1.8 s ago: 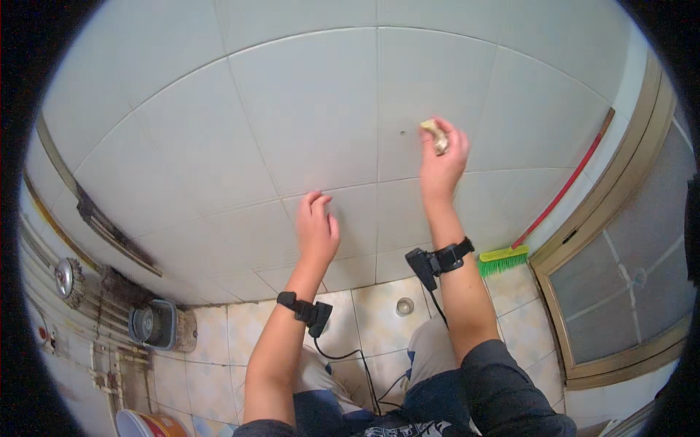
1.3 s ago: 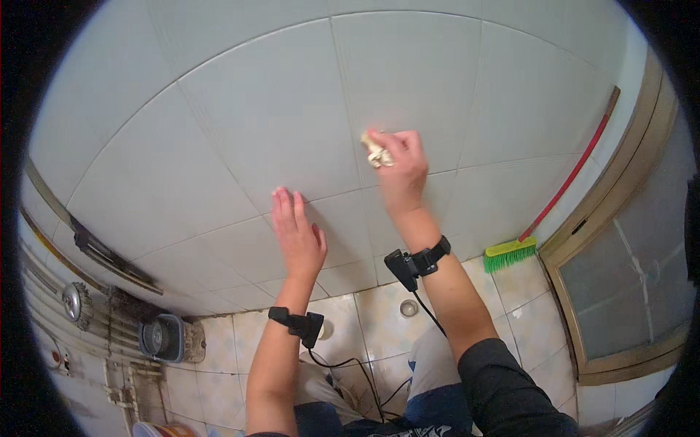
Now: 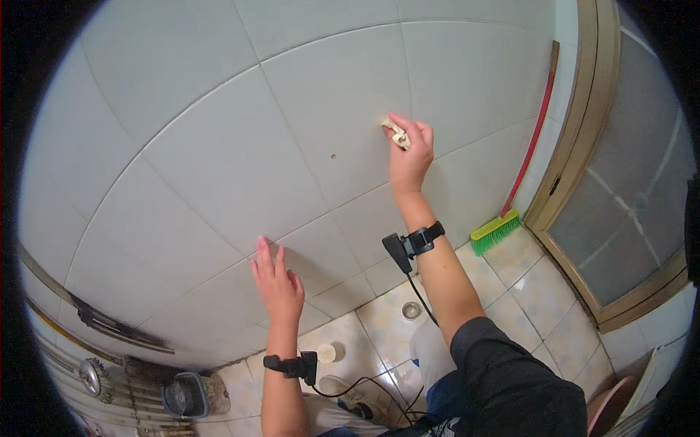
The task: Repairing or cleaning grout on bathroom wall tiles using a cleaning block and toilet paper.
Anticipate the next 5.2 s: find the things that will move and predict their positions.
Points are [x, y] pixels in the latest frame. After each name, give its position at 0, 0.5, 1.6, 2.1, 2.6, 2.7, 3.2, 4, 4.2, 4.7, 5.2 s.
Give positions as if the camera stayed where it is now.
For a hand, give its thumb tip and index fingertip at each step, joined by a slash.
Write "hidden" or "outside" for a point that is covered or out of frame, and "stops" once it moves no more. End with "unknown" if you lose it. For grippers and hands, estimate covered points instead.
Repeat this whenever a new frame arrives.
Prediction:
crumpled wad of toilet paper: [397, 134] [354, 101] [390, 33] [310, 138] [372, 144] [376, 108] [355, 133] [318, 148] [324, 172] [324, 176] [382, 216]
right hand: [390, 131]/[395, 117] [348, 103]/[349, 92] [374, 38]/[372, 26] [324, 139]/[317, 137] [370, 138]/[363, 129] [374, 110]/[366, 103] [353, 126]/[356, 123] [319, 147]/[326, 147] [324, 183]/[328, 182] [336, 163]/[330, 163] [382, 217]/[377, 208]

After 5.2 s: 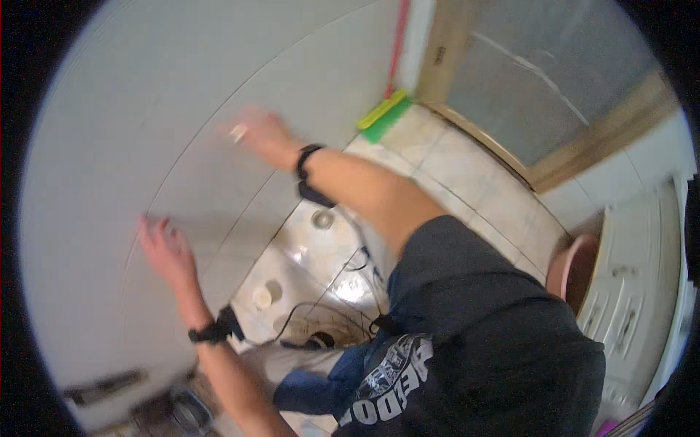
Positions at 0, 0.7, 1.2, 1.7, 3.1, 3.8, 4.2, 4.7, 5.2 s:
crumpled wad of toilet paper: [237, 133] [257, 154] [248, 185] [252, 214] [239, 230] [239, 237] [244, 214] [236, 238] [223, 239]
left hand: [170, 232]/[162, 219] [189, 228]/[187, 217] [193, 241]/[193, 234] [193, 279]/[193, 273] [198, 279]/[198, 276] [201, 283]/[201, 280] [204, 281]/[205, 277] [225, 275]/[225, 276] [224, 235]/[223, 245]
right hand: [237, 134]/[230, 128] [252, 149]/[255, 158] [243, 186]/[246, 188] [247, 211]/[249, 211] [236, 233]/[241, 239] [234, 238]/[241, 243] [238, 216]/[243, 223] [230, 241]/[233, 245] [213, 243]/[215, 247]

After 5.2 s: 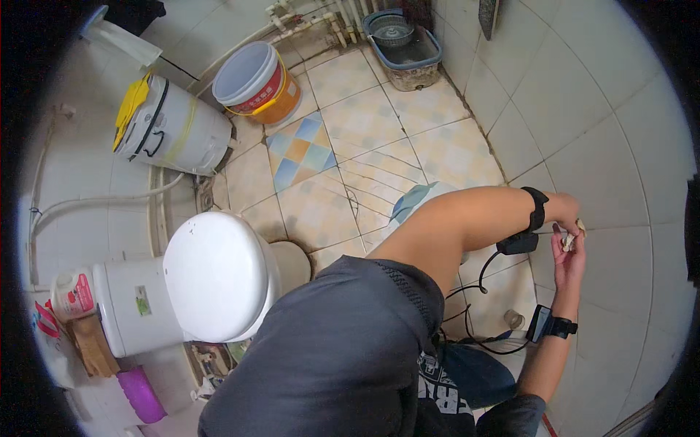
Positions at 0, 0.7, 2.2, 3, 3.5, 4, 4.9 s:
crumpled wad of toilet paper: [572, 235] [584, 200] hidden hidden hidden hidden hidden
left hand: [574, 238]/[564, 222] [578, 202]/[573, 195] [580, 240]/[584, 228] [536, 215]/[529, 207] [511, 152]/[511, 147] [489, 175]/[489, 169] [453, 194]/[452, 184]
right hand: [580, 230]/[572, 221] [594, 219]/[593, 214] [587, 232]/[577, 228] [549, 321]/[546, 324] [545, 363]/[543, 365] [543, 304]/[542, 308] [555, 285]/[553, 287]

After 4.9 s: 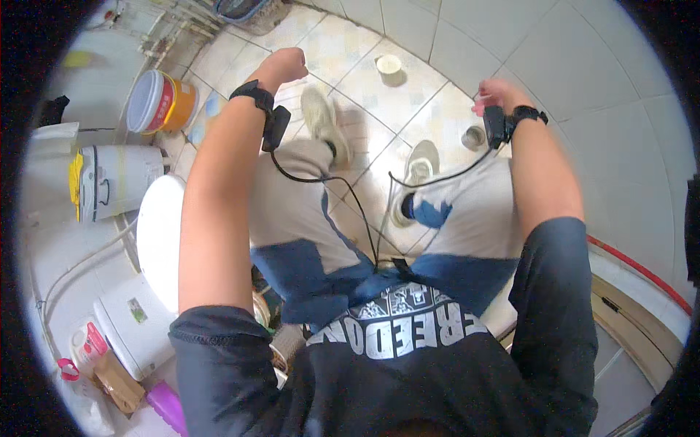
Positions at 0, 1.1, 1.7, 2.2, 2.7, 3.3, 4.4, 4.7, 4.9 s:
crumpled wad of toilet paper: hidden [258, 131] hidden hidden hidden [213, 193] hidden hidden hidden
left hand: [305, 70]/[302, 65] [273, 144]/[267, 143] [242, 181]/[235, 179] [296, 184]/[298, 181] [243, 247]/[244, 244] [216, 181]/[218, 177] [208, 230]/[203, 231] [204, 246]/[203, 245] [204, 258]/[203, 255]
right hand: [484, 91]/[486, 97] [418, 88]/[424, 88] [418, 85]/[421, 85] [359, 76]/[369, 73] [315, 106]/[325, 101] [336, 91]/[346, 87] [330, 106]/[340, 102] [349, 93]/[358, 89] [361, 83]/[369, 81]

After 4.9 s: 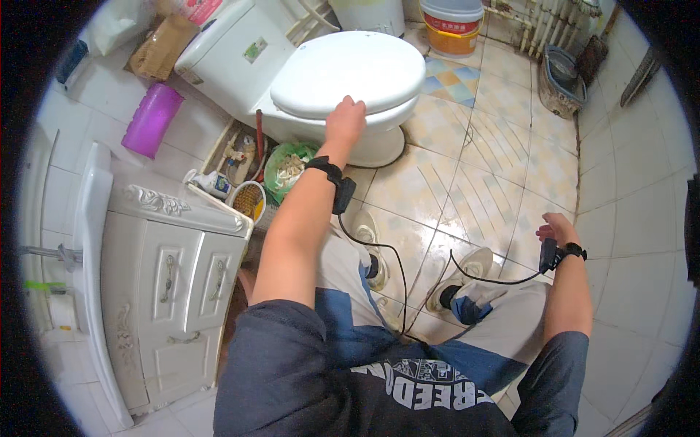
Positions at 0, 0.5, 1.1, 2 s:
crumpled wad of toilet paper: hidden hidden [393, 126] [406, 145]
left hand: [359, 116]/[360, 114] [371, 119]/[372, 117] [399, 134]/[395, 126] [410, 151]/[409, 143]
right hand: [545, 213]/[545, 217] [540, 211]/[541, 215] [570, 237]/[566, 237] [510, 331]/[518, 331]

